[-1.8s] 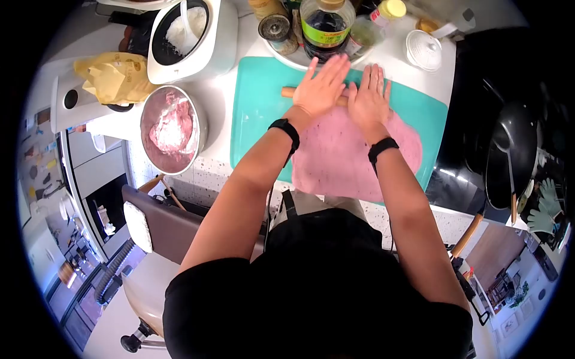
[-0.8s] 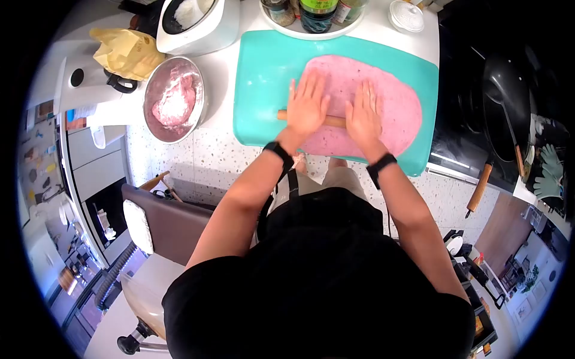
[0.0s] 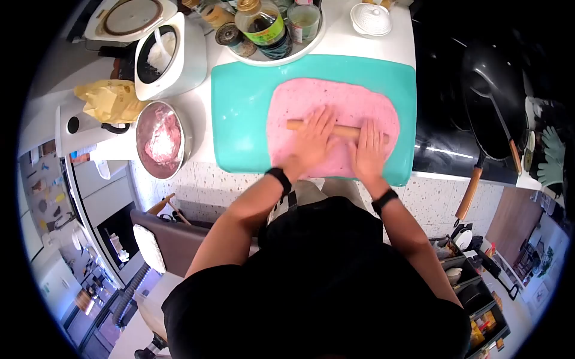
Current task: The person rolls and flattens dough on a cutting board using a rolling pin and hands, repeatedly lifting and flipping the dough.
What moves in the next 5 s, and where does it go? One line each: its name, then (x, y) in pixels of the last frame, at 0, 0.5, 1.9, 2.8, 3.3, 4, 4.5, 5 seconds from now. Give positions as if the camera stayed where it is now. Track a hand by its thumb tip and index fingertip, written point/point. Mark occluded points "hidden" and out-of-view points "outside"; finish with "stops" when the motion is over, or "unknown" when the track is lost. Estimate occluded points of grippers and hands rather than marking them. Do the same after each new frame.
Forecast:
wooden rolling pin: (339, 130) (343, 107) (343, 144) (377, 121) (377, 131) (373, 141) (290, 149) (389, 91)
pink dough sheet: (332, 126) (336, 120) (336, 130) (338, 127) (341, 123) (332, 128) (320, 134) (326, 131)
left hand: (338, 134)/(336, 110) (342, 90)/(340, 68) (342, 136)/(341, 114) (376, 119)/(379, 98) (376, 135)/(375, 110) (348, 151)/(351, 126) (266, 157)/(254, 142) (278, 164)/(268, 161)
right hand: (353, 135)/(364, 115) (356, 98)/(368, 79) (361, 134)/(372, 114) (387, 117)/(405, 102) (384, 137)/(400, 119) (392, 150)/(395, 134) (324, 151)/(319, 136) (405, 110)/(407, 98)

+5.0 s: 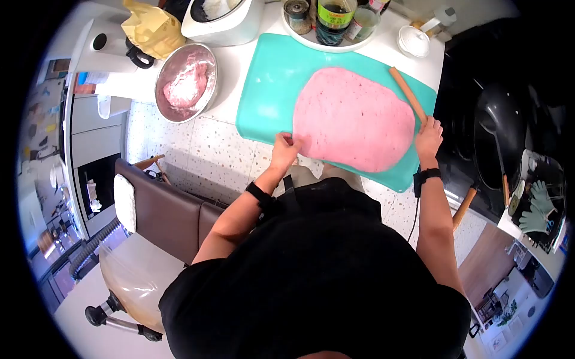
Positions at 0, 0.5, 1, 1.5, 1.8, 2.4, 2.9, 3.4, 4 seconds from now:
wooden rolling pin: (414, 102) (415, 105) (415, 105) (415, 105) (415, 105) (415, 105) (436, 92) (426, 106) (337, 143)
pink dough sheet: (352, 119) (353, 121) (377, 135) (472, 215) (449, 168) (354, 125) (354, 114) stops
left hand: (300, 137)/(290, 133) (314, 138)/(311, 135) (333, 151)/(333, 144) (428, 219)/(444, 168) (389, 34)/(385, 20) (305, 167)/(311, 162) (308, 140)/(299, 131) (311, 139)/(302, 131) (326, 148)/(325, 123)
right hand: (423, 123)/(427, 113) (334, 72)/(328, 60) (413, 93)/(413, 87) (544, 225)/(549, 209) (520, 157)/(519, 147) (375, 184)/(376, 179) (441, 98)/(446, 90) (426, 112)/(429, 111) (343, 156)/(355, 136)

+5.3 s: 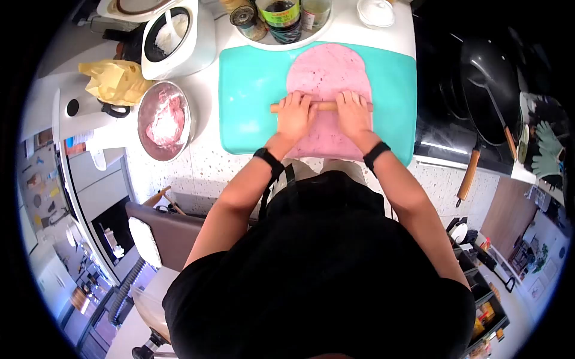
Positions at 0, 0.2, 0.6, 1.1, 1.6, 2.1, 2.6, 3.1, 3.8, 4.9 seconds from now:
wooden rolling pin: (323, 106) (336, 116) (355, 112) (359, 91) (357, 86) (410, 84) (425, 68) stops
pink dough sheet: (329, 99) (331, 103) (334, 96) (336, 93) (335, 96) (331, 105) (328, 110) (325, 111) (323, 99) (332, 115)
left hand: (315, 106)/(311, 97) (325, 118)/(323, 109) (348, 110)/(347, 89) (348, 104)/(344, 81) (299, 93)/(291, 77) (295, 160)/(286, 147) (310, 164)/(309, 157) (251, 144)/(256, 133) (288, 112)/(274, 109) (278, 148)/(276, 140)
right hand: (343, 109)/(340, 95) (356, 121)/(353, 106) (357, 104)/(372, 88) (363, 96)/(376, 79) (368, 93)/(369, 82) (409, 88)/(413, 75) (334, 51)/(339, 41) (404, 72)/(402, 71) (367, 97)/(378, 95) (393, 138)/(397, 135)

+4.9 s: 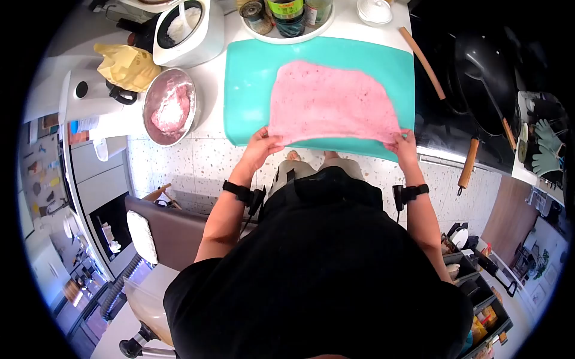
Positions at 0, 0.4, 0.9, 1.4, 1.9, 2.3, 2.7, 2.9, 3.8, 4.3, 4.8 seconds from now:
wooden rolling pin: (425, 62) (425, 62) (419, 49) (328, 83) (291, 90) (328, 76) (338, 81) (369, 77) (417, 84) (431, 94) (362, 92)
pink dough sheet: (332, 104) (331, 107) (331, 106) (324, 108) (333, 107) (333, 109) (341, 111) (343, 109) (363, 104) (363, 109) (351, 113)
left hand: (279, 133)/(278, 126) (286, 135)/(279, 131) (294, 78)/(276, 69) (284, 72)/(276, 71) (290, 87)/(303, 68) (349, 77)/(361, 63) (334, 86)/(346, 71) (381, 85)/(393, 73) (413, 94)/(428, 85) (434, 98)/(447, 92) (344, 81)/(367, 68)
right hand: (393, 128)/(396, 125) (413, 94)/(420, 89) (418, 59)/(422, 54) (337, 100)/(342, 89) (279, 107)/(299, 97) (334, 90)/(359, 94) (318, 98)/(343, 99) (370, 94)/(391, 101) (398, 100)/(415, 108) (421, 105)/(435, 113) (351, 119)/(359, 117)

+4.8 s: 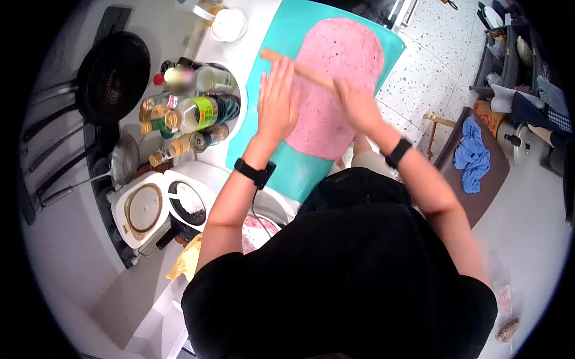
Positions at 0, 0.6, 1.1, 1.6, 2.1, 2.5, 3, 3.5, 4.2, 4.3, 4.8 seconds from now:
wooden rolling pin: (311, 74) (340, 127) (336, 146) (321, 163) (350, 130) (352, 119) (361, 102) (376, 83) (394, 56) (398, 48) (378, 40)
pink dough sheet: (332, 88) (325, 93) (313, 116) (323, 113) (333, 100) (339, 85) (341, 80) (349, 75) (352, 82) (352, 82) (341, 85)
left hand: (294, 89)/(286, 61) (283, 112)/(272, 106) (258, 131)/(257, 125) (299, 151)/(295, 136) (351, 100)/(349, 77) (351, 110)/(348, 86) (361, 99)/(360, 74) (380, 78)/(379, 56) (364, 18)/(361, 2) (341, 24)/(334, 11) (338, 35)/(330, 33)
right hand: (339, 91)/(339, 80) (331, 148)/(335, 149) (329, 169)/(329, 166) (331, 171)/(340, 161) (354, 125)/(372, 107) (369, 130)/(373, 110) (376, 120)/(382, 97) (391, 105)/(395, 84) (409, 77)/(409, 71) (406, 72)/(406, 68) (386, 60)/(390, 56)

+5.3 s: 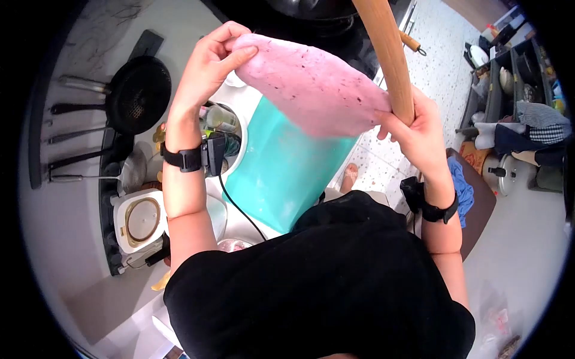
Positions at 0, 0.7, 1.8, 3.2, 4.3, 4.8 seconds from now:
wooden rolling pin: (391, 54) (300, 176) (356, 107) (317, 128) (339, 139) (327, 113)
pink dough sheet: (316, 87) (293, 156) (312, 138) (297, 126) (304, 131) (306, 125)
left hand: (254, 51)/(253, 45) (239, 173)/(239, 159) (310, 91)/(302, 87) (294, 140)/(277, 134) (333, 149)/(316, 145) (324, 133)/(316, 128)
right hand: (377, 115)/(373, 97) (313, 196)/(316, 188) (353, 119)/(359, 120) (323, 121)/(309, 114) (345, 137)/(329, 122) (339, 103)/(323, 104)

